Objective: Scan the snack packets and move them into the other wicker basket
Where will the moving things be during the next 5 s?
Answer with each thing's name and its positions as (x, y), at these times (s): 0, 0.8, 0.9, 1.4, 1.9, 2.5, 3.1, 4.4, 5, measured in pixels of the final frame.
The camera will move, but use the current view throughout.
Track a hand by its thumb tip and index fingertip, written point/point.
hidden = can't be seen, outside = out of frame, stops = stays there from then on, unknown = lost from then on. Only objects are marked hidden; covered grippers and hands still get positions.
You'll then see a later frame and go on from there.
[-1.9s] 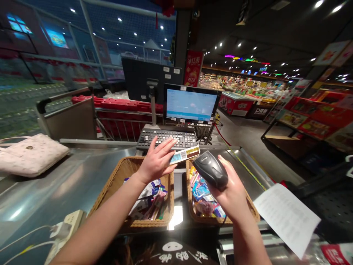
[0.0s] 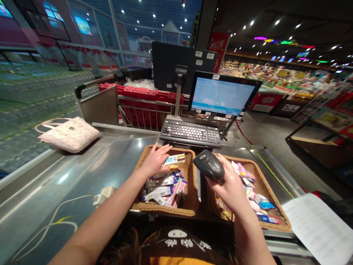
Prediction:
black handheld barcode scanner: (209, 165) (215, 163) (223, 164) (276, 169) (297, 176) (297, 175) (298, 168) (222, 166) (213, 168)
long white, blue and gold snack packet: (175, 159) (166, 163) stops
bright blue snack packet: hidden hidden hidden hidden hidden (233, 178) (236, 163) (189, 141) (179, 147)
left hand: (168, 165)/(169, 161) (161, 162)/(163, 159) (162, 162)/(166, 158) (203, 173)/(203, 165) (220, 199)/(223, 186) (227, 185)/(228, 183) (227, 164)/(231, 162) (181, 143)/(183, 141) (172, 149)/(174, 147)
right hand: (212, 178)/(209, 163) (215, 175)/(215, 162) (222, 175)/(222, 161) (269, 181)/(275, 167) (288, 185)/(297, 172) (290, 185)/(297, 171) (286, 178)/(301, 161) (228, 181)/(219, 168) (218, 182)/(212, 169)

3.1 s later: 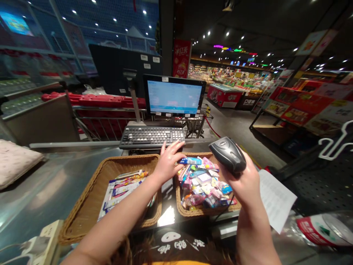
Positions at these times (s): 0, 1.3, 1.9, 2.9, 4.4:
black handheld barcode scanner: (228, 155) (164, 168) (157, 171) (158, 170) (215, 160)
bright blue snack packet: (190, 160) (139, 148) (132, 155) (147, 176) (147, 176)
left hand: (182, 163)/(186, 160) (127, 152)/(130, 149) (121, 160)/(123, 157) (145, 171)/(151, 167) (191, 201)/(191, 195)
right hand: (221, 165)/(229, 148) (171, 181)/(160, 170) (163, 185)/(154, 173) (163, 184)/(157, 171) (213, 174)/(215, 159)

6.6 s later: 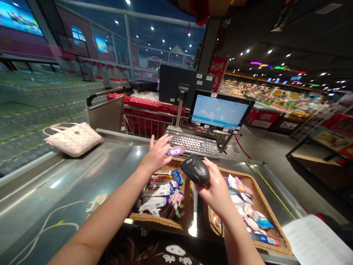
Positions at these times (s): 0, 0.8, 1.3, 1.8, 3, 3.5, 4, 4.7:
black handheld barcode scanner: (195, 169) (194, 170) (197, 170) (220, 172) (277, 183) (272, 180) (273, 182) (271, 176)
pink candy packet: (176, 151) (173, 161) (176, 183) (180, 191) stops
slim white and purple snack packet: hidden hidden hidden hidden hidden hidden (222, 182) (229, 177)
left hand: (170, 154)/(172, 152) (167, 164)/(168, 162) (175, 186)/(176, 180) (189, 182)/(187, 181) (231, 205)/(230, 206) (228, 212)/(224, 204) (226, 207)/(226, 201) (222, 177)/(221, 175)
right hand: (200, 182)/(194, 169) (195, 182)/(193, 173) (197, 181)/(196, 172) (219, 183)/(220, 169) (273, 193)/(274, 185) (269, 191)/(269, 184) (269, 193)/(271, 184) (265, 187)/(268, 176)

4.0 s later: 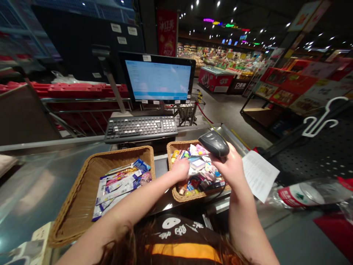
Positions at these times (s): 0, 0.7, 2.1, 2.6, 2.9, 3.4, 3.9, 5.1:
black handheld barcode scanner: (214, 144) (208, 141) (133, 163) (129, 166) (130, 167) (147, 161) (209, 146) (223, 143)
slim white and purple snack packet: (184, 156) (182, 151) (113, 138) (113, 151) (118, 169) (126, 179) stops
left hand: (189, 176)/(189, 171) (175, 154)/(174, 152) (95, 148)/(94, 143) (97, 160)/(96, 156) (104, 175)/(104, 172) (116, 179)/(115, 173) (172, 169)/(170, 160) (193, 168)/(194, 170)
right hand: (211, 155)/(213, 146) (205, 153)/(207, 141) (142, 175)/(130, 163) (136, 178)/(127, 166) (136, 180)/(131, 169) (149, 173)/(147, 158) (205, 160)/(211, 145) (219, 153)/(224, 139)

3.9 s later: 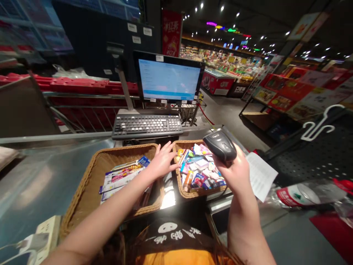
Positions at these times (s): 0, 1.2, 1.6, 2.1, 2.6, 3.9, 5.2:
black handheld barcode scanner: (220, 144) (232, 142) (230, 142) (234, 141) (222, 134) (163, 149) (161, 147)
flat lilac candy box: (202, 163) (202, 163) (198, 166) (200, 158) (183, 134) (125, 129) (117, 177)
left hand: (179, 166)/(177, 157) (198, 166)/(199, 168) (196, 177)/(193, 163) (193, 165)/(193, 152) (174, 142)/(175, 127) (119, 141)/(111, 122) (117, 173)/(110, 164)
right hand: (215, 157)/(221, 143) (227, 151)/(233, 138) (225, 152)/(230, 139) (229, 152)/(233, 140) (218, 145)/(224, 128) (169, 162)/(163, 148) (162, 159)/(160, 144)

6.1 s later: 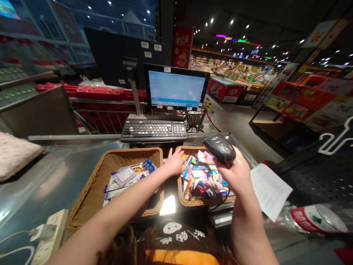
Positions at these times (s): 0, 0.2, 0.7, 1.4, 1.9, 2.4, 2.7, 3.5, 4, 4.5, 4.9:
black handheld barcode scanner: (220, 148) (222, 147) (226, 148) (218, 145) (195, 150) (167, 160) (158, 164) (147, 169) (148, 167) (150, 165) (163, 161)
thin blue snack stick: (195, 168) (195, 168) (190, 160) (179, 143) (159, 137) (137, 135) (125, 137) (117, 140) (119, 157) (124, 179) (126, 199)
left hand: (186, 168)/(184, 166) (191, 170)/(192, 165) unknown
right hand: (215, 159)/(218, 148) (219, 158)/(222, 147) (223, 159)/(225, 148) (212, 156)/(219, 140) (190, 162)/(194, 141) (173, 173)/(165, 156) (164, 177)/(153, 162) (153, 182)/(144, 167) (154, 181)/(146, 166) (154, 179)/(147, 167) (166, 174)/(162, 161)

